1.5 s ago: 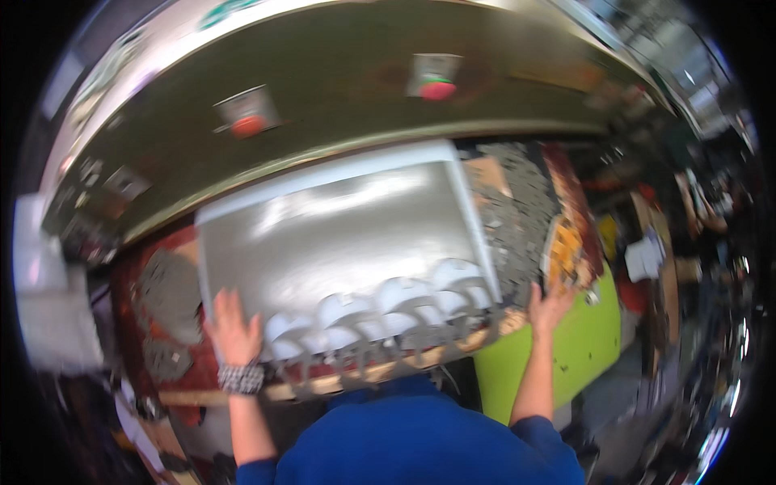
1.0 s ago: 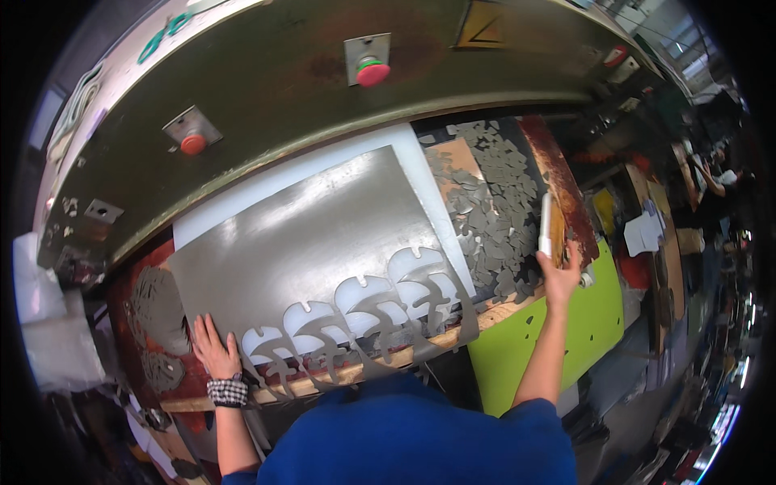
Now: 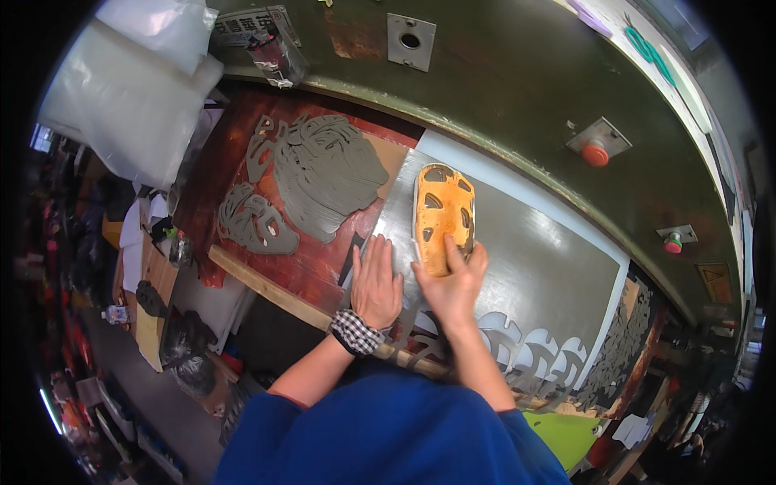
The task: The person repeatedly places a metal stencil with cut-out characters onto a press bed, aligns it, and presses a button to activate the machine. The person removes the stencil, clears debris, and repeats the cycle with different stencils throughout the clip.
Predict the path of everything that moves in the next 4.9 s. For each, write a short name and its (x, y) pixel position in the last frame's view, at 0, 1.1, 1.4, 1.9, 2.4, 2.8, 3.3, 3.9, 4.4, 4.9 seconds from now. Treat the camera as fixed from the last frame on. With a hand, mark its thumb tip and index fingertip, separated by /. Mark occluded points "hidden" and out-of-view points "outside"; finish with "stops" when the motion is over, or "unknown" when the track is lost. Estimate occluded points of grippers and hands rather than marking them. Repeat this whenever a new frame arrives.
orange shoe-shaped cutting die: (444, 218) hidden hidden (455, 176) (438, 203) (457, 237) (502, 258) (540, 283) (517, 270) (506, 230)
gray sheet with cut-outs: (503, 273) (520, 221) (525, 222) (508, 236) (518, 263) (496, 296) (496, 296) (496, 296) (496, 296) (503, 276)
white cutting board: (509, 255) (505, 225) (512, 220) (511, 227) (507, 263) (507, 263) (507, 263) (507, 263) (507, 263) (518, 238)
red wooden sliding press table: (424, 249) (454, 244) (460, 238) (462, 241) (447, 264) (447, 264) (447, 264) (447, 264) (447, 264) (457, 263)
gray cut-out shoe upper: hidden hidden hidden hidden hidden (435, 230) (452, 232) (427, 245) (459, 175) (459, 175)
left hand: (397, 275)/(386, 241) (385, 191)/(379, 193) (384, 180)/(383, 185) (375, 202)/(371, 210) (392, 227)/(395, 211) (413, 221)/(414, 223) (423, 217)/(418, 221) (398, 227)/(386, 233) (397, 231)/(397, 210) (351, 257)/(346, 247)
right hand: (422, 268)/(453, 236) (666, 244)/(686, 275) (637, 273)/(660, 287) (604, 319)/(607, 319) (407, 253)/(450, 204) (441, 291)/(488, 241) (490, 302)/(529, 263) (534, 332)/(561, 302) (483, 319)/(529, 300) (500, 262)/(540, 236)

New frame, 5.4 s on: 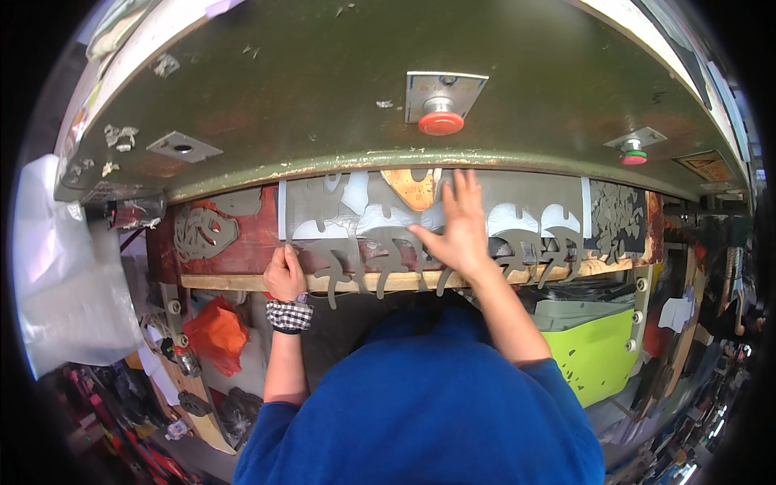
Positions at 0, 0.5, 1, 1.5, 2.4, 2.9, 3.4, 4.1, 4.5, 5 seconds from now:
orange shoe-shaped cutting die: (412, 186) (412, 186) (412, 186) (412, 186) (412, 186) (417, 229) (453, 279) (617, 342) (532, 300) (486, 230)
gray sheet with cut-outs: (424, 230) (419, 222) (420, 225) (431, 221) (432, 215) (440, 264) stops
white cutting board: (430, 204) (428, 196) (434, 195) (433, 198) (430, 190) (438, 226) stops
red wooden sliding press table: (412, 236) (412, 232) (413, 228) (403, 236) (409, 216) (421, 238) stops
gray cut-out shoe upper: hidden hidden hidden hidden hidden hidden (410, 305) (427, 316) stops
left hand: (287, 246)/(291, 256) (285, 227)/(289, 238) (283, 218)/(287, 228) (283, 221)/(287, 232) (286, 245)/(292, 254) (305, 277)/(299, 266) (406, 253)/(400, 257) (362, 250)/(357, 236) (365, 256)/(370, 253) (359, 222)/(362, 209)
right hand: (424, 220)/(452, 180) (410, 196)/(430, 170) (406, 184)/(422, 171) (609, 156)/(654, 173) (545, 216)/(562, 203) (405, 281)/(442, 228) (462, 322)/(490, 253) (624, 354)/(616, 327) (512, 342)/(550, 296) (474, 276)/(520, 226)

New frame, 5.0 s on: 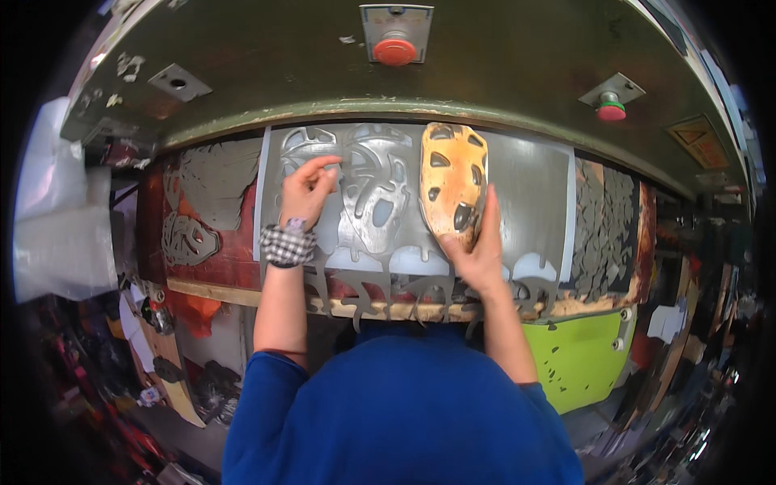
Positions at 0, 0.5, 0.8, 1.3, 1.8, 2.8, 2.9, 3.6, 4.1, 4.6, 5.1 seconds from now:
orange shoe-shaped cutting die: (453, 184) (455, 133) (455, 133) (455, 133) (455, 133) (489, 245) (492, 243) (606, 328) (599, 297) (589, 297) (592, 296)
gray sheet with cut-outs: (415, 218) (408, 189) (411, 186) (404, 176) (415, 169) (433, 275) stops
white cutting board: (415, 194) (411, 172) (415, 170) (408, 160) (416, 151) (420, 210) stops
red wooden sliding press table: (406, 224) (400, 217) (403, 211) (401, 197) (413, 186) (414, 236) stops
gray cut-out shoe upper: hidden hidden hidden hidden hidden (466, 240) (466, 230) (437, 237) (334, 36) (353, 244) (353, 244)
left hand: (332, 176)/(336, 165) (266, 209)/(253, 205) (262, 180)/(251, 174) (259, 157)/(249, 149) (262, 166)/(258, 167) (464, 204)/(458, 213) (463, 203)/(457, 213) (421, 201)/(422, 193) outside (316, 229)/(291, 216) (506, 239)/(509, 236)
right hand: (444, 239)/(495, 190) (440, 195)/(481, 154) (509, 147)/(573, 138) (555, 128)/(615, 140) (545, 210)/(557, 201) (488, 286)/(518, 238) (494, 284)/(519, 238) (607, 351)/(602, 322) (592, 336)/(601, 301) (582, 339)/(590, 300) (565, 345)/(582, 306)

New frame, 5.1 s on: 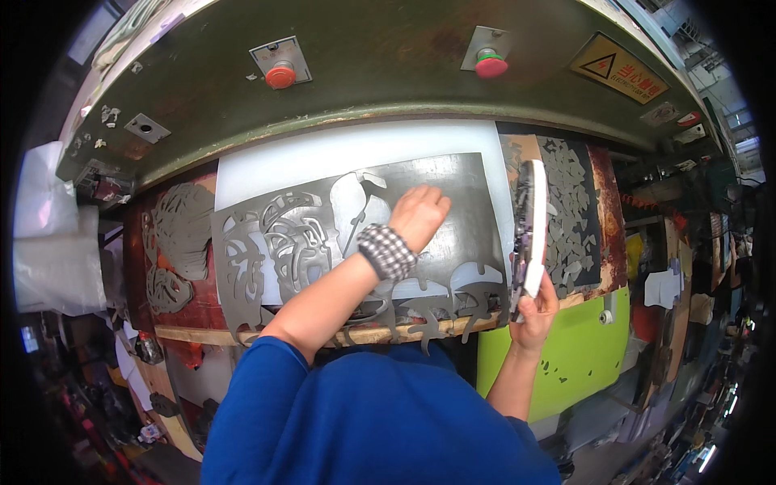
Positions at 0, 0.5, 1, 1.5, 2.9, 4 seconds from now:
orange shoe-shaped cutting die: (529, 236) (432, 211) (441, 205) (442, 203) (454, 200) (488, 193)
gray sheet with cut-outs: (358, 249) (353, 245) (349, 255) (349, 257) (384, 233) (382, 271)
white cutting board: (361, 206) (361, 206) (356, 223) (358, 227) (383, 208) (364, 189)
red wooden sliding press table: (370, 242) (370, 242) (362, 250) (374, 261) (401, 239) (352, 233)
left hand: (435, 210)/(439, 207) (264, 256)/(265, 245) (240, 298)/(221, 282) (223, 301)/(214, 294) (266, 242)/(254, 228) (385, 200)/(384, 176)
right hand: (520, 301)/(533, 258) (430, 264)/(450, 229) (461, 261)/(470, 195) (476, 254)/(495, 233) (474, 248)/(487, 248) (503, 233)/(520, 198)

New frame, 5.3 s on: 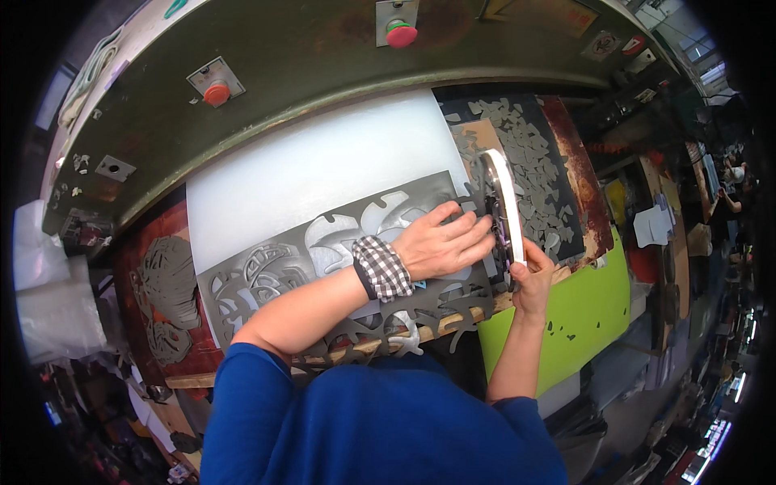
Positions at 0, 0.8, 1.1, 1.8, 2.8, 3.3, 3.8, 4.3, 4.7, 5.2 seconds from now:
orange shoe-shaped cutting die: (500, 218) (554, 241) (549, 268) stops
gray sheet with cut-outs: (346, 279) (346, 279) (346, 279) (351, 291) (355, 286) (369, 281) (372, 288) (356, 280) (365, 277) (389, 265)
gray cut-out shoe upper: (483, 224) (225, 192) (287, 296) (286, 307) (231, 326) (217, 342) (79, 348) (89, 363) (104, 369) (168, 356)
left hand: (468, 247)/(487, 235) (212, 222)/(224, 211) (258, 319)/(269, 303) (309, 358)/(318, 334) (254, 390)/(267, 370) (197, 328)/(206, 318) unknown
right hand: (508, 264)/(512, 230) (548, 262)/(570, 255) (402, 339)/(402, 325) (342, 335)/(334, 343) (327, 381)/(324, 357) (318, 369)/(314, 351) (336, 347)/(334, 331) (342, 341)/(337, 329) (338, 334)/(336, 322) (430, 294)/(433, 276)

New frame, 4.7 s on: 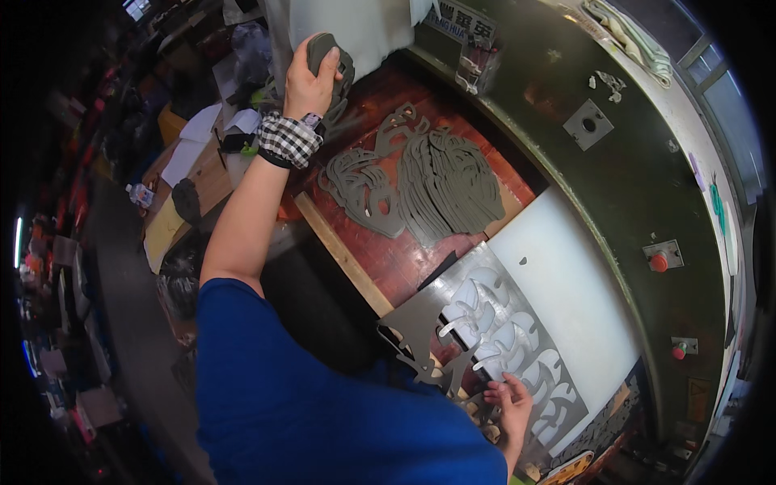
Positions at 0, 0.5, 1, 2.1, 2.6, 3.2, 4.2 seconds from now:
gray sheet with cut-outs: (485, 346) (489, 353) (473, 337) outside (237, 425) stops
gray cut-out shoe upper: (325, 85) (359, 181) hidden hidden hidden hidden hidden
left hand: (335, 51)/(331, 41) (396, 228)/(407, 202) (408, 283)/(416, 265) outside (266, 428)/(270, 423) outside outside
right hand: (502, 384)/(502, 373) (545, 422)/(551, 414) (530, 434)/(536, 439) unknown

